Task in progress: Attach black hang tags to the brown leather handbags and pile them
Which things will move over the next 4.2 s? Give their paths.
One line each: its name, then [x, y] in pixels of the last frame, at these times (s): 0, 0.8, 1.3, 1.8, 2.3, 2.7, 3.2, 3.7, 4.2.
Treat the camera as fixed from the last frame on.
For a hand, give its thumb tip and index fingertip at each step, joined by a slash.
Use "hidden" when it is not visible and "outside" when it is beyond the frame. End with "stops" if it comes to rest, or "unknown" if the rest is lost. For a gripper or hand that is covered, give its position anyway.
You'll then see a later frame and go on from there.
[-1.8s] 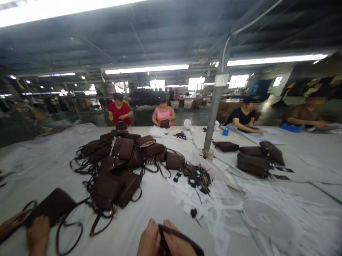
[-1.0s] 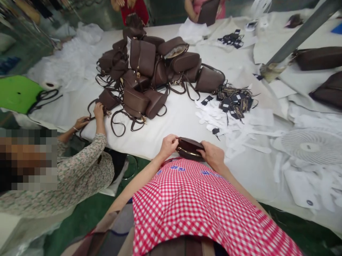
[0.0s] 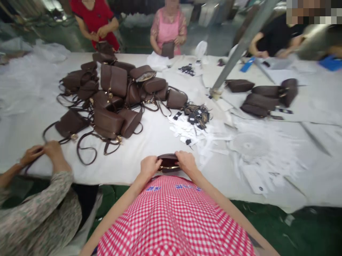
brown leather handbag: [169, 163] [173, 159] [178, 160] [183, 154] [227, 129] [279, 99] [279, 99] [279, 99] hidden
brown leather handbag: [176, 99] [176, 99] [176, 99] [176, 99] [176, 99] [176, 99] [175, 96] [173, 75] [163, 150]
left hand: [161, 160]/[158, 165] [158, 156]/[155, 159] [155, 157]/[154, 155] [141, 158]/[141, 157] [136, 157]/[135, 159] [146, 137]/[147, 134] [147, 139]/[148, 131] [147, 137]/[148, 131] [142, 140]/[149, 145]
right hand: [177, 162]/[178, 157] [178, 159]/[179, 156] [177, 159]/[180, 157] [198, 148]/[195, 147] unknown

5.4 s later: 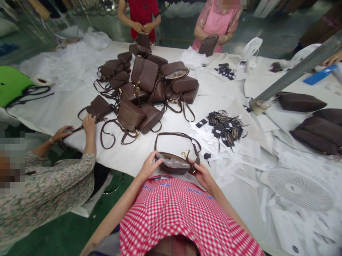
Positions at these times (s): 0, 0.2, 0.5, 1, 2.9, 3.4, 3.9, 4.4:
brown leather handbag: [174, 164] [173, 164] [173, 162] [173, 160] hidden [88, 92] stops
brown leather handbag: [130, 115] [130, 115] [130, 115] [130, 115] [130, 115] [133, 112] [139, 108] [182, 167]
left hand: [161, 160]/[160, 152] [161, 160]/[160, 153] [161, 160]/[160, 153] [162, 155]/[162, 145] unknown
right hand: [194, 164]/[191, 160] [192, 164]/[191, 160] [208, 152]/[208, 149] [197, 155]/[193, 152] unknown

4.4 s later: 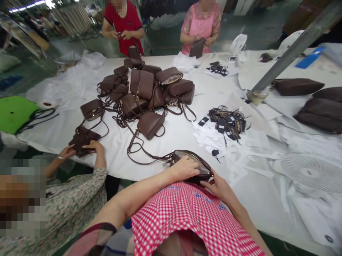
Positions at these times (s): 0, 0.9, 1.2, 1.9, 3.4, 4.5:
brown leather handbag: [192, 167] [194, 166] [191, 166] [191, 166] [191, 166] [184, 170]
black hang tag: hidden hidden hidden hidden [209, 184] [175, 165]
left hand: [198, 176]/[195, 176] [181, 167]/[186, 164] [170, 169]/[173, 163] [165, 175]/[170, 169] [201, 189]/[205, 175] [173, 170]/[175, 161]
right hand: [202, 181]/[205, 166] [216, 171]/[211, 165] [229, 150]/[224, 149] [235, 133]/[237, 131] [217, 181]/[213, 180] [175, 170]/[175, 170]

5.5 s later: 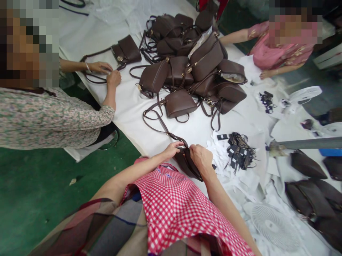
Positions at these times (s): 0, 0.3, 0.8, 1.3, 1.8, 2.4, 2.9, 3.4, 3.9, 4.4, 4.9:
brown leather handbag: [188, 162] [191, 163] [189, 163] [191, 163] [190, 163] [191, 163] [191, 162] [199, 165] [196, 167] [187, 161] [186, 164]
black hang tag: hidden hidden hidden [189, 146] hidden hidden hidden [194, 164] [189, 165] [183, 143] hidden
left hand: [179, 153]/[186, 145] [180, 152]/[185, 146] [184, 151]/[187, 148] [184, 149]/[185, 150] [180, 145]/[181, 147] [183, 147]/[181, 144] [182, 148]/[181, 146] [181, 146]/[179, 143] [183, 146]/[179, 144] [179, 145]/[180, 145] [177, 146]/[177, 147]
right hand: [192, 148]/[193, 151] [196, 149]/[197, 153] [190, 148]/[190, 151] [191, 148]/[189, 146] [184, 146]/[181, 146] [186, 145]/[183, 146] [187, 144]/[184, 145] [194, 154]/[189, 154] [192, 163]/[186, 161] [185, 145]/[185, 146] [182, 146]/[180, 147]

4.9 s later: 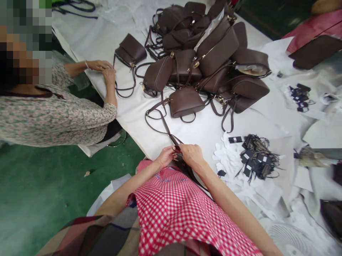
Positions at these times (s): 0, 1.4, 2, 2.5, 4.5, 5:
brown leather handbag: [187, 168] [191, 170] [193, 172] [194, 169] [244, 213] [228, 194]
black hang tag: hidden hidden [173, 150] [166, 151] [211, 187] [183, 140]
left hand: [178, 148]/[178, 150] [185, 152]/[185, 154] [169, 145]/[167, 145] [160, 146]/[157, 149] [230, 144]/[225, 142] [246, 170]/[237, 168]
right hand: [182, 149]/[181, 149] [179, 161]/[178, 161] [191, 177]/[193, 164] [198, 169]/[200, 167] unknown

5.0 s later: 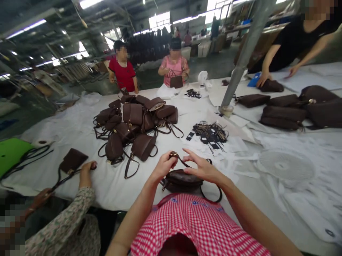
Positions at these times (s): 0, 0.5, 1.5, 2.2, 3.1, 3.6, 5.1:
brown leather handbag: [183, 181] [178, 181] [177, 182] [175, 181] [173, 179] [176, 178] [172, 173]
black hang tag: [141, 177] [126, 170] hidden hidden hidden hidden hidden
left hand: [176, 160]/[174, 162] [139, 156]/[139, 161] [154, 152]/[154, 156] [138, 151]/[139, 158] [176, 165]/[174, 150] [170, 161]/[170, 163] [155, 155]/[155, 158]

